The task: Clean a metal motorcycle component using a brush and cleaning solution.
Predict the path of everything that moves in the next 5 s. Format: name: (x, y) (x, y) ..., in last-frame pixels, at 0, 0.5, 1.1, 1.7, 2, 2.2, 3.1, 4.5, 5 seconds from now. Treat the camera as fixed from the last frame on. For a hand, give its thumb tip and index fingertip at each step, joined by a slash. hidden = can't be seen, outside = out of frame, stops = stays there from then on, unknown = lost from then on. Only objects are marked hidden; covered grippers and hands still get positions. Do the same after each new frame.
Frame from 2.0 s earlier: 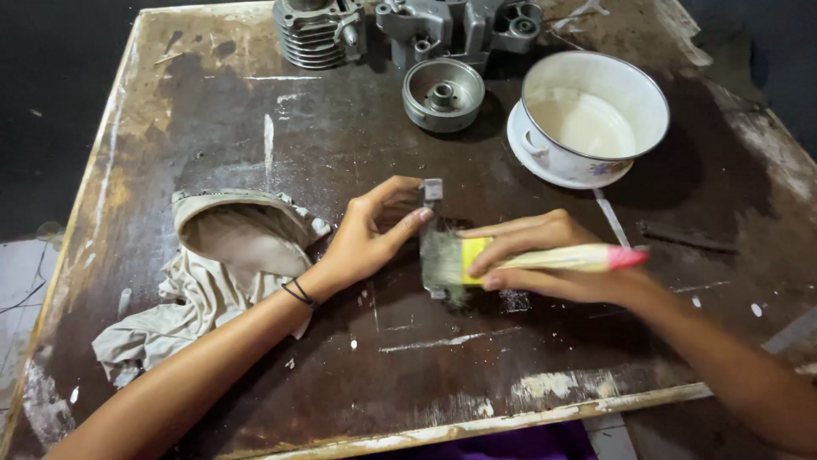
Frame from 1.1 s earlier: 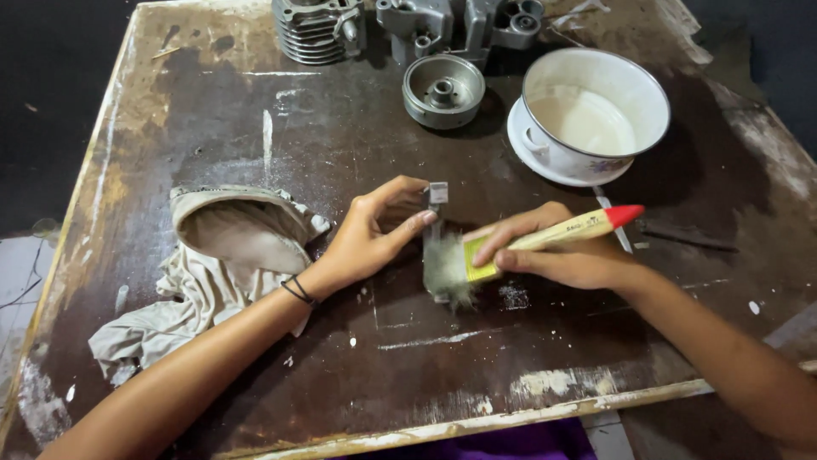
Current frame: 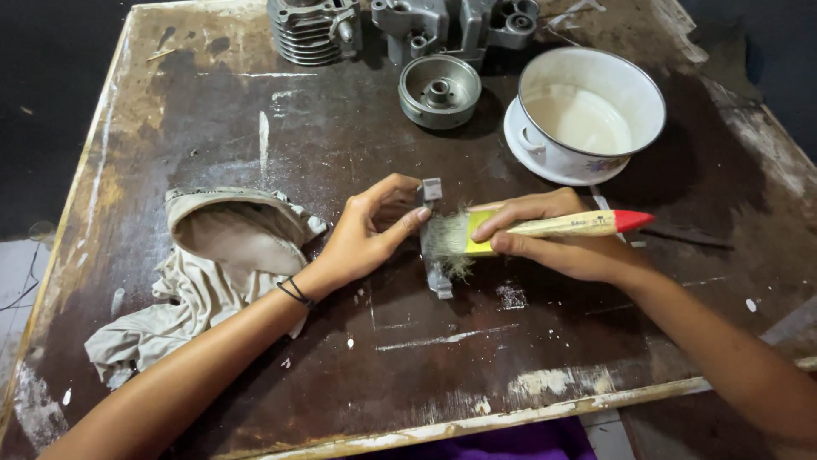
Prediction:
paintbrush with red-tipped wooden handle: (534, 229) (535, 231) (534, 240) (529, 241) (539, 235) (527, 250) (518, 247) (536, 227) (540, 217)
curved metal brake shoe: (430, 238) (430, 237) (430, 235) (427, 218) (429, 223) (429, 222) (429, 198) stops
left hand: (425, 214)/(424, 192) (426, 215)/(427, 190) (424, 213)/(427, 182) (426, 219)/(432, 167) (426, 222)/(434, 164) (426, 225)/(434, 164) (421, 213)/(422, 158) (422, 224)/(433, 164) (422, 224)/(435, 165)
right hand: (497, 245)/(482, 237) (497, 251)/(480, 239) (495, 266)/(480, 254) (493, 266)/(477, 246) (497, 247)/(485, 222) (487, 268)/(476, 248) (481, 259)/(473, 237) (499, 241)/(482, 235) (498, 230)/(482, 213)

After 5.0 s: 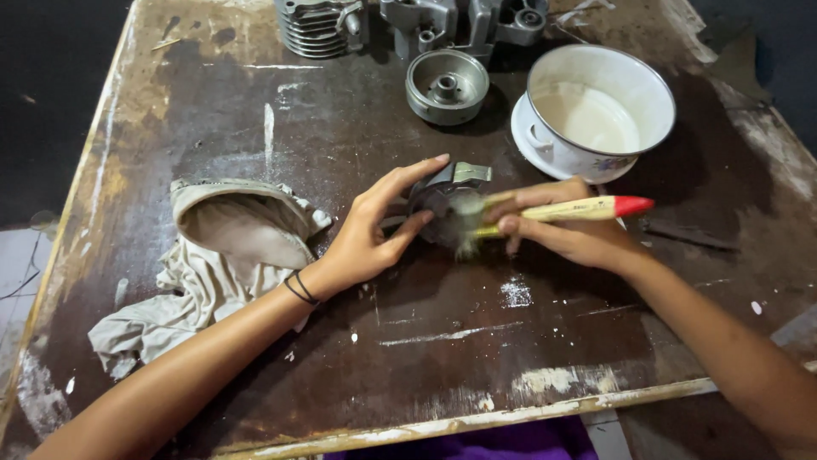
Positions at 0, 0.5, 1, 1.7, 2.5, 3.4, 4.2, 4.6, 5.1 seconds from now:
paintbrush with red-tipped wooden handle: (546, 213) (539, 220) (540, 224) (543, 235) (544, 223) (544, 216) (551, 218) (548, 222) (548, 213)
left hand: (428, 218)/(442, 159) (427, 217)/(440, 159) (427, 218)/(440, 159) (427, 219)/(441, 160) (425, 213)/(427, 167) (430, 216)/(442, 158) (433, 217)/(433, 181) (431, 215)/(431, 178) (428, 214)/(427, 176)
right hand: (504, 226)/(487, 209) (502, 231)/(491, 223) (506, 235)/(489, 227) (509, 253)/(492, 250) (506, 242)/(495, 238) (505, 234)/(493, 220) (509, 229)/(496, 222) (512, 233)/(496, 233) (508, 221)/(494, 216)

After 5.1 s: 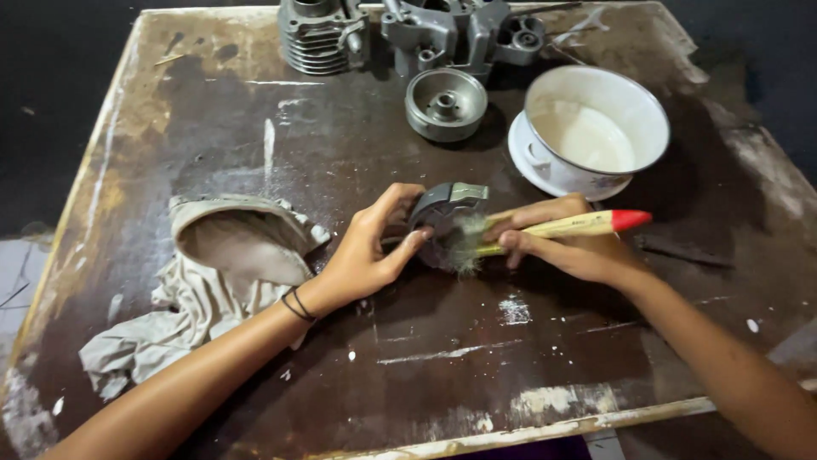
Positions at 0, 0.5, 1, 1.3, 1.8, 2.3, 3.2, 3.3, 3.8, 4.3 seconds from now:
paintbrush with red-tipped wooden handle: (544, 231) (537, 229) (536, 240) (540, 229) (537, 230) (626, 166) (623, 157) (610, 186) (575, 255) (548, 254)
curved metal brake shoe: (435, 217) (435, 218) (431, 212) (432, 216) (433, 218) (433, 219) (427, 219) (428, 219) (420, 233) (416, 242)
left hand: (427, 233)/(425, 196) (426, 236)/(426, 198) (425, 229)/(422, 196) (425, 235)/(426, 200) (425, 236)/(426, 201) (426, 236)/(429, 200) (422, 236)/(422, 201) (421, 237)/(422, 201) (424, 256)/(419, 212) (424, 256)/(429, 220)
right hand: (505, 239)/(491, 234) (510, 238)/(495, 224) (495, 247)/(483, 244) (499, 234)/(487, 224) (502, 239)/(492, 228) (588, 152)/(584, 152) (593, 147)/(599, 132) (570, 196)/(581, 161) (544, 253)/(519, 231) (511, 244)/(496, 237)

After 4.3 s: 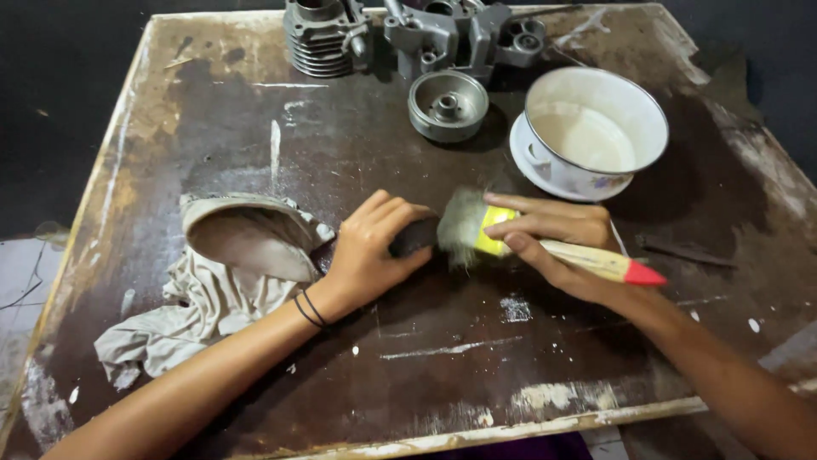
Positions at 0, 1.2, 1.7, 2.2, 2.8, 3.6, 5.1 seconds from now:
paintbrush with red-tipped wooden handle: (546, 248) (523, 255) (516, 263) (542, 214) (538, 214) (619, 153) (529, 266)
curved metal brake shoe: (416, 236) (412, 237) (433, 221) (423, 234) stops
left hand: (424, 250)/(429, 215) (407, 243)/(407, 226) (400, 254)/(412, 225) (409, 253)/(412, 230) (409, 246)/(410, 232) (409, 249)/(415, 227) (419, 255)/(426, 222)
right hand: (510, 238)/(495, 231) (486, 255)/(474, 223) (473, 269)/(456, 241) (503, 204)/(494, 182) (501, 205)/(492, 178) (595, 129)/(596, 118) (491, 252)/(474, 229)

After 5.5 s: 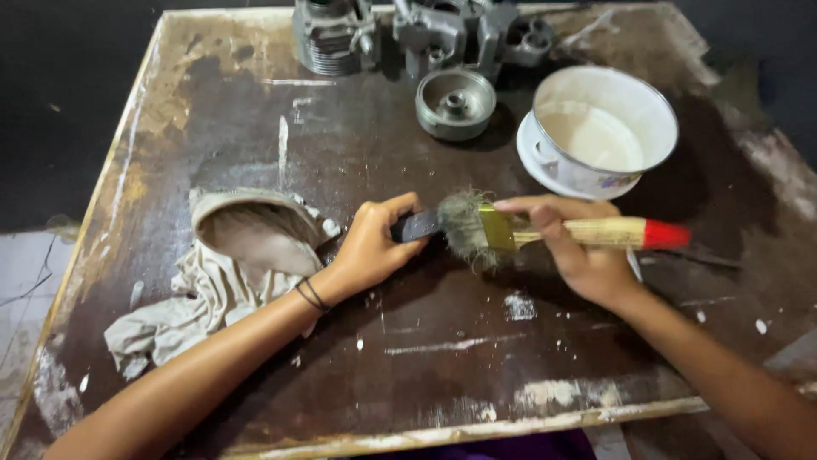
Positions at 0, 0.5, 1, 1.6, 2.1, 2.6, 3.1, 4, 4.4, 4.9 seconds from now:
paintbrush with red-tipped wooden handle: (559, 231) (559, 192) (575, 187) (570, 186) (573, 184) (573, 180) (578, 178) (569, 180) (554, 229) (548, 229)
curved metal brake shoe: (421, 224) (427, 222) (438, 223) (434, 226) (435, 226) (436, 223) (437, 223) (438, 223) (426, 233) (429, 229)
right hand: (527, 214)/(501, 208) (548, 166)/(510, 181) (552, 163)/(527, 166) (558, 158)/(525, 163) (558, 160)/(527, 167) (553, 157)/(528, 160) (556, 156)/(527, 161) (556, 157)/(524, 169) (516, 215)/(491, 208) (517, 202)/(500, 187)

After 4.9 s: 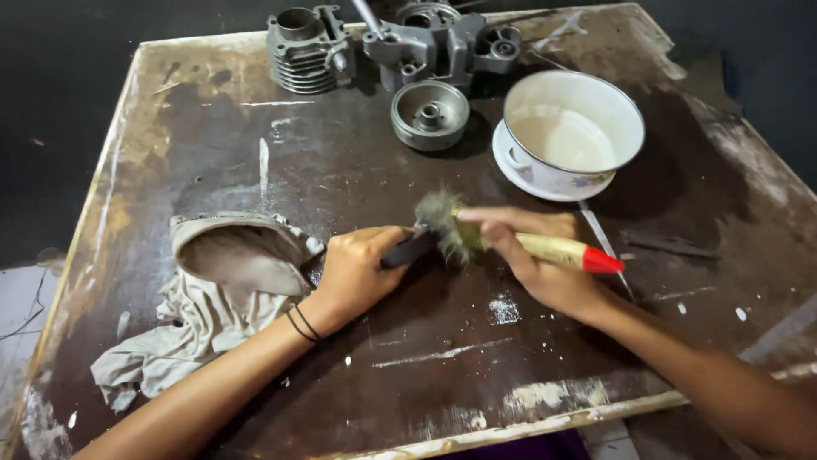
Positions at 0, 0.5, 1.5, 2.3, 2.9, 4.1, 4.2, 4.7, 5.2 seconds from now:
paintbrush with red-tipped wooden handle: (521, 243) (523, 267) (518, 237) (527, 235) (522, 237) (522, 221) (522, 226) (530, 235) (537, 223)
right hand: (488, 218)/(473, 204) (486, 253)/(467, 235) (490, 221)/(474, 210) (494, 217)/(478, 210) (489, 216)/(473, 209) (494, 204)/(481, 194) (493, 212)/(478, 205) (504, 217)/(484, 210) (509, 213)/(486, 207)

